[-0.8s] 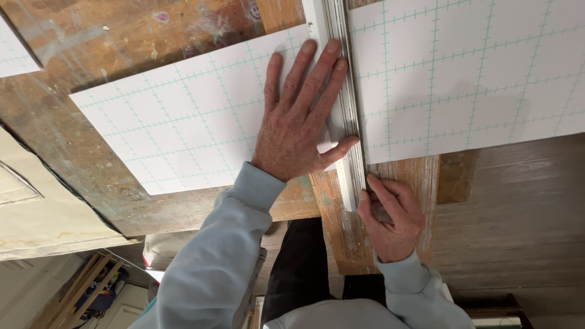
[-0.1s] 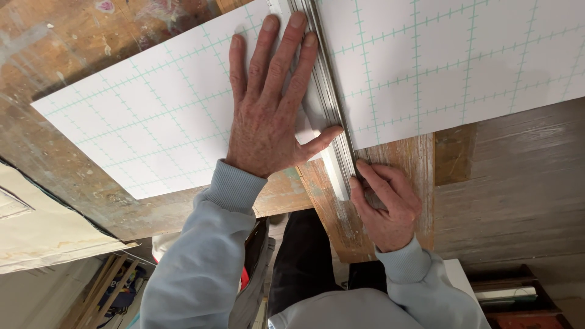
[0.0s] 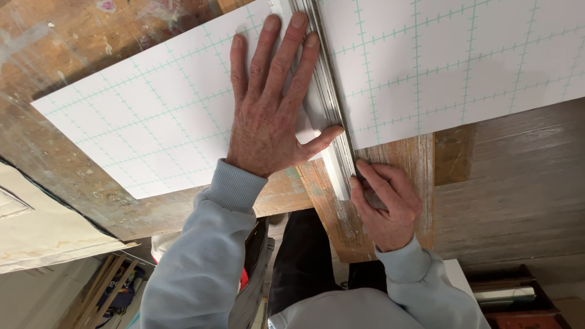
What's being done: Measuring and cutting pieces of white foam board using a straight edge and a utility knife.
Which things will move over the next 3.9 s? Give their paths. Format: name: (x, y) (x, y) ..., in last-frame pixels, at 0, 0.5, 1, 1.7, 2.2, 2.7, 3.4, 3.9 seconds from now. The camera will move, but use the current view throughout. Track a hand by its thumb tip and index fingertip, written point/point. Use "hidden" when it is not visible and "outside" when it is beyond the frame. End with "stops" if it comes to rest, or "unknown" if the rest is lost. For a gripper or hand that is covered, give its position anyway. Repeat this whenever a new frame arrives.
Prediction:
yellow and black utility knife: hidden hidden hidden (352, 95) (343, 94) (377, 153) (372, 199) (371, 202)
left hand: (345, 130)/(310, 40) (341, 137)/(309, 41) (336, 137)/(307, 39) (337, 134)/(310, 48) (331, 136)/(313, 57) (332, 137)/(309, 51) (346, 152)/(308, 39) (342, 150)/(310, 42)

